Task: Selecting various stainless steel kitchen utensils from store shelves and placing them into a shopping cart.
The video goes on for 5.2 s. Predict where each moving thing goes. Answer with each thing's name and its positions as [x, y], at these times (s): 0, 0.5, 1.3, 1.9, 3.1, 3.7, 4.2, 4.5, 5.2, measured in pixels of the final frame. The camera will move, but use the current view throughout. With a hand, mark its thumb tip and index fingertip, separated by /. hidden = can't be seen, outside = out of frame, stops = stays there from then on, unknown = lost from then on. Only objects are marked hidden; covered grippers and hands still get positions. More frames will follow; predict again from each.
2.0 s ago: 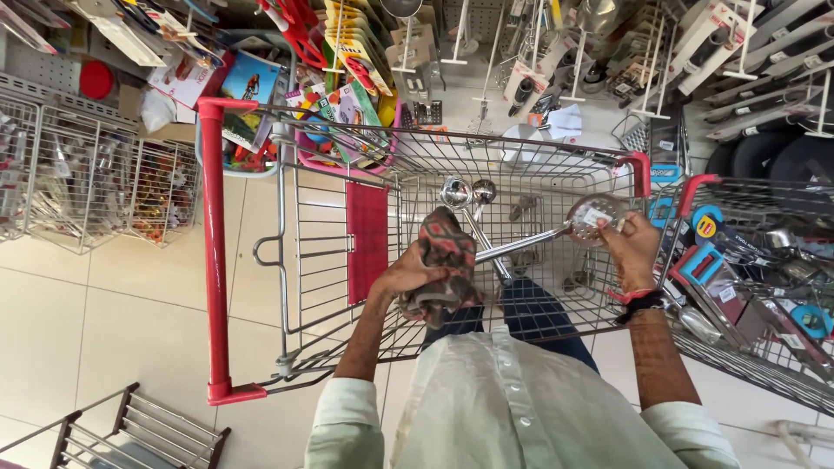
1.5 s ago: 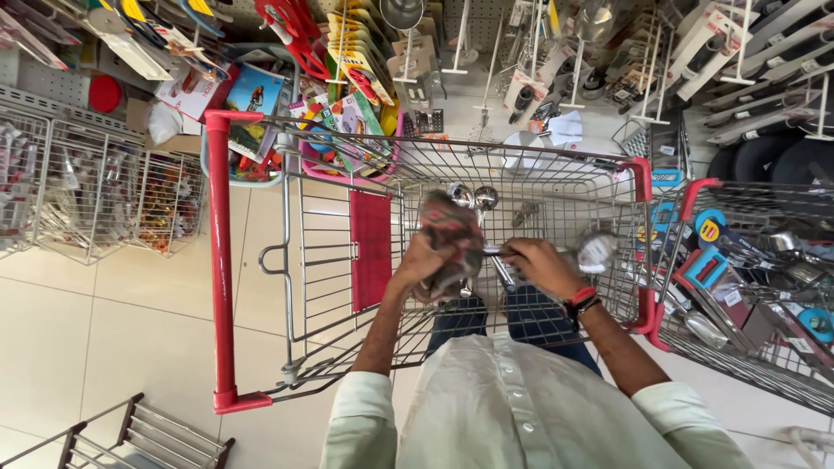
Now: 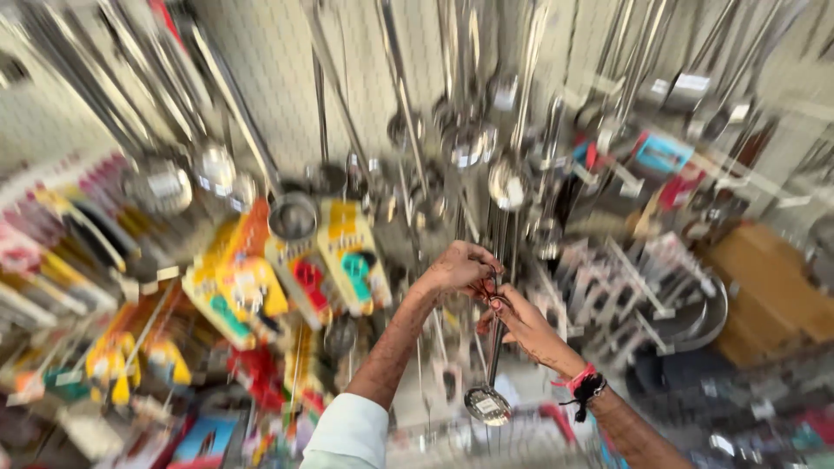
perforated steel skimmer: [494, 354] [533, 191] [526, 119] [526, 137] hidden hidden hidden hidden hidden
left hand: [487, 269]/[496, 271] [547, 40]/[562, 34] outside [520, 27]/[522, 8] outside outside outside outside outside
right hand: [496, 301]/[488, 302] [554, 86]/[554, 78] outside [541, 15]/[560, 3] outside outside outside outside outside

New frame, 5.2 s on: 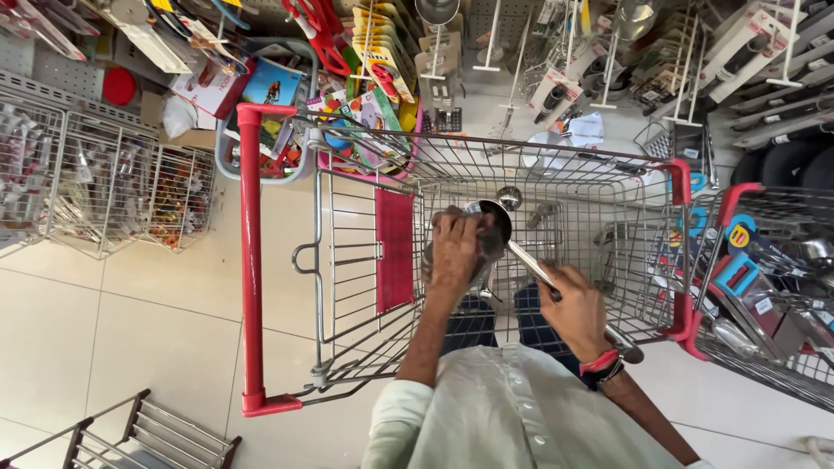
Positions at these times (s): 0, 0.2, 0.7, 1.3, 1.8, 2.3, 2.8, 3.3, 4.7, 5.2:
dark red patterned cloth: [467, 245] [475, 235] [475, 238] [526, 232] [530, 242] [482, 265] [449, 273] [463, 267] hidden hidden
large steel ladle: [528, 259] [538, 265] [519, 262] [523, 211] [556, 223] [557, 245] [573, 257] [533, 250] outside outside
left hand: [478, 252]/[484, 220] [497, 247]/[499, 218] [440, 207]/[450, 194] [491, 212]/[510, 203] [538, 244]/[535, 222] [512, 279]/[506, 256] [478, 293]/[472, 266] [497, 243]/[502, 257] [597, 35]/[596, 28] unknown
right hand: [541, 282]/[541, 262] [543, 281]/[542, 260] [540, 288]/[540, 261] [531, 266]/[535, 234] [568, 215]/[584, 181] [623, 211]/[607, 197] [662, 225]/[659, 210] [592, 281]/[594, 273] [611, 29]/[609, 13] unknown

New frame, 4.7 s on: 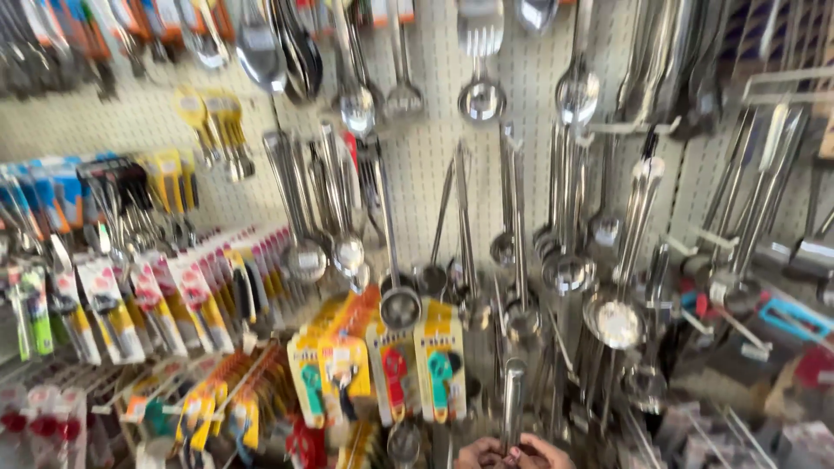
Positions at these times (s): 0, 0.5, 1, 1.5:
large steel ladle: [512, 423] [561, 270] [580, 251] [565, 226]
left hand: [506, 454]/[504, 449] [569, 246]/[558, 253] [580, 221]/[577, 219] [571, 211]/[563, 212]
right hand: [513, 450]/[510, 440] [568, 248]/[564, 241] [586, 210]/[583, 206] [570, 200]/[571, 197]

